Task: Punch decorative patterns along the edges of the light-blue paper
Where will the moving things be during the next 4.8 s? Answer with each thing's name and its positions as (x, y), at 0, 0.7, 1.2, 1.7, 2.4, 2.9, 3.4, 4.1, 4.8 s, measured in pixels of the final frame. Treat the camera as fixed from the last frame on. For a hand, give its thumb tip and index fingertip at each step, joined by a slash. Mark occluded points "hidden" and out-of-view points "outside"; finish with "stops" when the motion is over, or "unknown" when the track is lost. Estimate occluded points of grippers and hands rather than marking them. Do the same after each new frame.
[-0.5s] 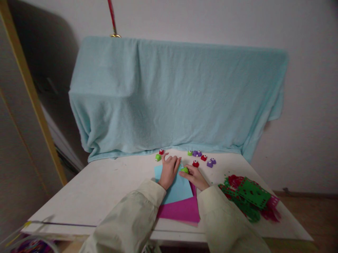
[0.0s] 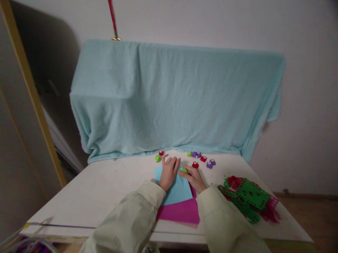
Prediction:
light-blue paper sheet: (176, 186) (176, 186) (176, 188) (184, 161) (188, 151) (181, 157) (177, 150) (172, 148) (172, 148)
green one-eyed craft punch: (184, 170) (193, 163) (185, 170) (197, 163) (205, 158) (201, 161) (197, 163) (197, 166) (192, 170)
left hand: (179, 162)/(179, 165) (180, 161)/(179, 165) (180, 162)/(179, 166) (174, 156)/(167, 148) (176, 155)/(180, 154) (186, 167)/(189, 167) (178, 161)/(179, 165) (172, 159)/(173, 164) (173, 158)/(173, 164)
right hand: (180, 172)/(184, 176) (196, 158)/(188, 163) (186, 166)/(181, 169) (198, 159)/(194, 158) (209, 158)/(200, 151) (197, 159)/(194, 158) (199, 158)/(194, 162) (192, 165)/(197, 165) (186, 168)/(191, 168)

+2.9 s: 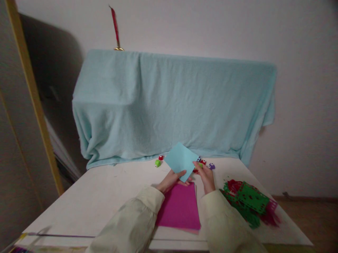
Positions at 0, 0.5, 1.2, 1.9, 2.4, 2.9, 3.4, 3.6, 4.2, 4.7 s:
light-blue paper sheet: (181, 161) (177, 154) (172, 152) (171, 153) (175, 153) (176, 153) (177, 154) (177, 154) (177, 154) (182, 154)
green one-eyed craft punch: (201, 165) (197, 167) (197, 170) (191, 175) (194, 167) (192, 165) stops
left hand: (186, 171)/(189, 171) (178, 166)/(179, 170) (172, 163)/(173, 169) (173, 163)/(173, 169) (175, 164)/(176, 171) (181, 166)/(181, 168) (182, 166)/(181, 168) (182, 167)/(181, 168) (182, 166)/(181, 167) (182, 168)/(182, 171)
right hand: (196, 164)/(194, 162) (199, 162)/(193, 166) (192, 169)/(197, 169) (186, 173)/(191, 173) (190, 168)/(192, 166) (195, 164)/(192, 163) (190, 169)/(190, 164) (190, 169)/(189, 164) stops

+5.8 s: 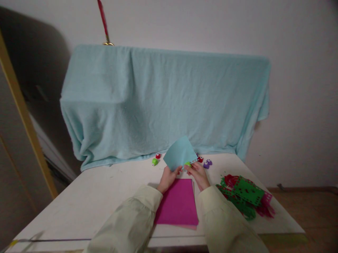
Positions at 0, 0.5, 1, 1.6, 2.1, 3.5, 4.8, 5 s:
light-blue paper sheet: (180, 153) (182, 154) (176, 152) (175, 150) (174, 151) (177, 149) (164, 152) (163, 153)
green one-eyed craft punch: (188, 164) (189, 165) (188, 164) (194, 166) (193, 167) (185, 173) stops
left hand: (180, 167)/(180, 171) (182, 168)/(181, 173) (179, 165)/(180, 171) (176, 164)/(176, 173) (176, 164)/(176, 173) (174, 162)/(176, 168) (174, 161)/(175, 162) (175, 161)/(174, 161)
right hand: (186, 166)/(186, 164) (187, 165)/(187, 166) (186, 165)/(185, 163) (197, 162)/(188, 164) (195, 161)/(191, 169) (196, 157)/(195, 151) (189, 159)/(183, 159) (188, 159)/(183, 160)

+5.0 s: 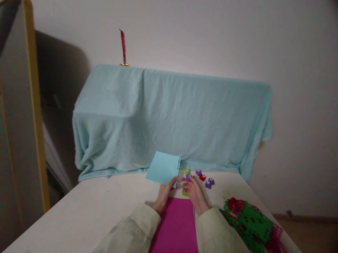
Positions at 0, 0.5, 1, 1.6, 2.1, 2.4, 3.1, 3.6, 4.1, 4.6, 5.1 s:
light-blue paper sheet: (164, 169) (173, 167) (174, 168) (182, 168) (184, 168) (183, 169) (185, 169) (186, 170) (186, 171) (184, 169) (177, 166)
left hand: (176, 178)/(175, 178) (178, 179)/(179, 185) (178, 179)/(178, 186) (178, 183)/(178, 189) (179, 183)/(179, 189) (179, 183)/(179, 188) (179, 184)/(179, 189) (179, 185)/(180, 188) (180, 185)/(180, 189) (179, 185)/(179, 188) (179, 182)/(178, 189)
right hand: (190, 177)/(184, 177) (187, 179)/(185, 174) (185, 182)/(183, 176) (185, 184)/(183, 180) (184, 184)/(183, 181) (184, 184)/(183, 182) (184, 183)/(182, 180) (185, 183)/(183, 182) (187, 182)/(184, 180) (183, 184)/(181, 182) (182, 185)/(181, 183)

